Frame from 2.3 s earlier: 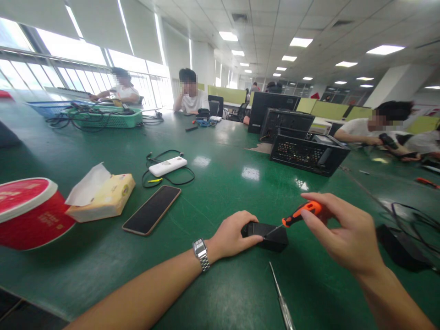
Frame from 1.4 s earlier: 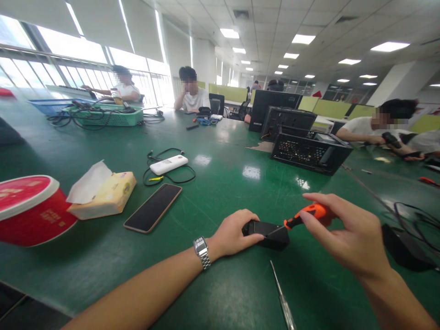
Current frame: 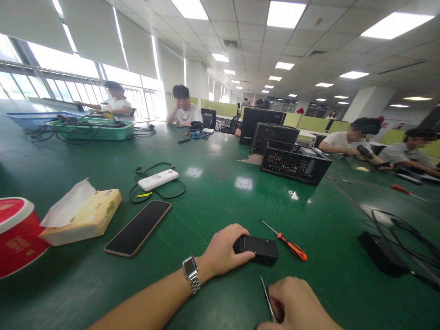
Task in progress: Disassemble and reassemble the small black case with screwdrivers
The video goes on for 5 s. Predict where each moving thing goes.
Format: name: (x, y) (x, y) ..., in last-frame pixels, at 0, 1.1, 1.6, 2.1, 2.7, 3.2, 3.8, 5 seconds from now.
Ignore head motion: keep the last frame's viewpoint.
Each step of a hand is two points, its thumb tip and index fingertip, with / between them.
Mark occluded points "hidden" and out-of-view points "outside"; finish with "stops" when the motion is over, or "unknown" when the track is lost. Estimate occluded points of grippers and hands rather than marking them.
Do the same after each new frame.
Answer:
clear-handled tester screwdriver: (270, 308) (296, 270) (297, 265) (288, 268) (273, 266) (274, 280) (274, 309) (273, 310)
small black case: (258, 249) (259, 249) (259, 248) (260, 246) (259, 245) (259, 244) (259, 246) (357, 239)
right hand: (263, 329)/(282, 323) (295, 273)/(290, 275) (300, 271)/(295, 271) (292, 275)/(281, 264) (269, 292)/(261, 289) (275, 309)/(254, 298) (274, 318)/(256, 293) (350, 234)/(364, 232)

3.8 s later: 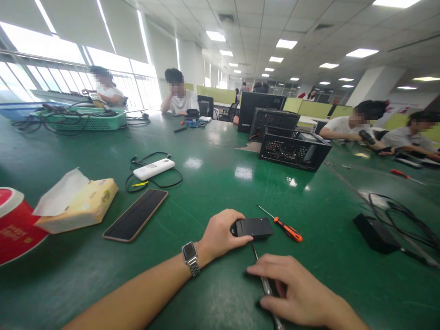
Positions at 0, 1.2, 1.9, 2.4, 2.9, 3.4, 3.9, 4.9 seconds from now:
clear-handled tester screwdriver: (266, 284) (265, 285) (265, 285) (265, 285) (265, 285) (265, 285) (262, 276) (281, 243)
small black case: (252, 228) (352, 219) (353, 219) (359, 223) stops
small black case: (376, 233) (376, 233) (376, 233) (376, 224) (376, 205) (254, 235) (252, 231) (249, 232)
right hand: (267, 292)/(250, 271) (344, 216)/(358, 214) (352, 216)/(360, 215) unknown

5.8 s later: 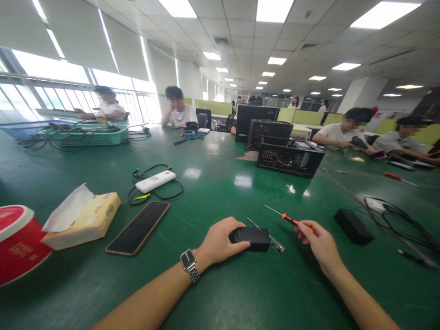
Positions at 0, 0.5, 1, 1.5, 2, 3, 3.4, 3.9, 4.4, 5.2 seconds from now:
orange-handled screwdriver: (290, 219) (280, 228) (297, 234) (299, 230) (301, 230) (302, 232) (295, 238) (294, 241) (291, 246) (295, 245)
small black case: (250, 238) (254, 247) (254, 246) (254, 247) (254, 247) (256, 250) (262, 268) stops
left hand: (248, 245)/(246, 230) (249, 255)/(248, 238) (251, 254)/(250, 237) (251, 254)/(249, 239) (251, 254)/(249, 239) (254, 259)/(251, 243) (259, 284)/(253, 258) (258, 288)/(252, 259) (262, 293)/(252, 259) (259, 287)/(253, 259)
right hand: (299, 225)/(297, 228) (293, 229)/(286, 232) (312, 226)/(305, 225) (315, 225)/(310, 222) (317, 226)/(312, 223) (318, 231)/(320, 219) (313, 230)/(301, 216) (297, 231)/(291, 220) (304, 243)/(290, 226) (296, 236)/(305, 240)

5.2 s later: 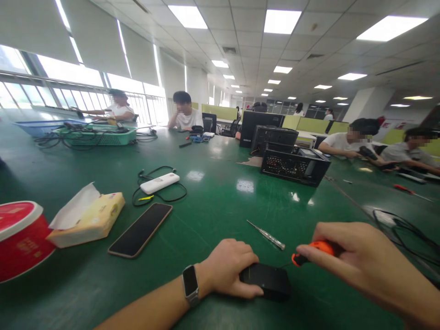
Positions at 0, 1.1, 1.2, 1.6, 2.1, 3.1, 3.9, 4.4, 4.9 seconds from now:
orange-handled screwdriver: (302, 258) (289, 266) (288, 264) (284, 258) (288, 266) (283, 267) (288, 270) (282, 265) (288, 213)
right hand: (303, 249)/(312, 253) (296, 253)/(299, 261) (296, 252)/(298, 260) (299, 252)/(288, 239) (296, 260)/(286, 235) (299, 265)/(286, 240) (297, 266)/(285, 244) (298, 264)/(283, 245) (302, 214)/(301, 209)

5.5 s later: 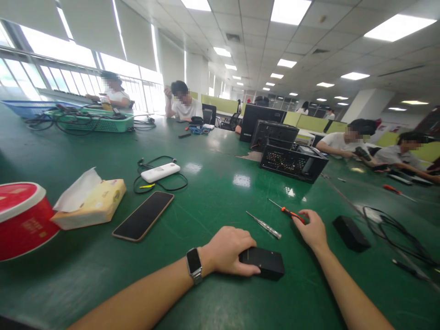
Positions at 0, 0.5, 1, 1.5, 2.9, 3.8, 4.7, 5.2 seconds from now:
clear-handled tester screwdriver: (265, 225) (281, 219) (283, 222) (279, 220) (275, 229) (280, 230) stops
small black case: (262, 262) (258, 252) (247, 231) (246, 230) (250, 230) (315, 210) (326, 223) (343, 229)
left hand: (260, 276)/(254, 251) (254, 258)/(249, 241) (245, 228)/(238, 226) (245, 228)/(238, 226) (242, 238)/(246, 223) (243, 229)/(244, 214) (244, 234)/(247, 225) (244, 236)/(247, 227)
right hand: (296, 218)/(298, 215) (295, 215)/(292, 219) (296, 212)/(292, 212) (291, 214)/(289, 214) (269, 232)/(267, 218) (312, 213)/(313, 207) (329, 221)/(331, 218) (353, 225)/(358, 225)

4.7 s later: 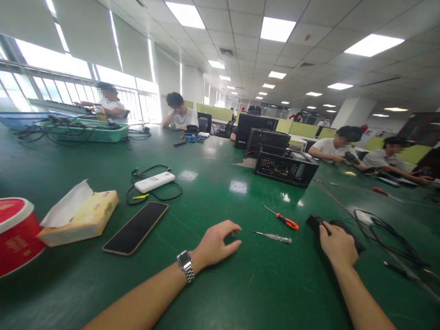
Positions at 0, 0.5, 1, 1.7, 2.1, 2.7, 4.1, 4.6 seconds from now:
orange-handled screwdriver: (283, 218) (283, 218) (283, 218) (283, 218) (283, 218) (283, 218) (296, 225) (289, 233)
small black case: (349, 237) (349, 237) (371, 230) (246, 252) stops
small black case: (319, 227) (336, 233) (341, 235) (346, 237) (365, 243) stops
left hand: (239, 243)/(242, 233) (239, 245)/(242, 235) (241, 246)/(243, 235) (244, 263)/(243, 241) (246, 266)/(242, 243) (249, 262)/(244, 245) stops
right hand: (323, 225)/(324, 223) (345, 228)/(350, 228) (376, 230)/(387, 230) (334, 219)/(320, 212) (306, 225)/(305, 221) (282, 239)/(280, 237) (311, 222)/(308, 220) (303, 225)/(300, 223)

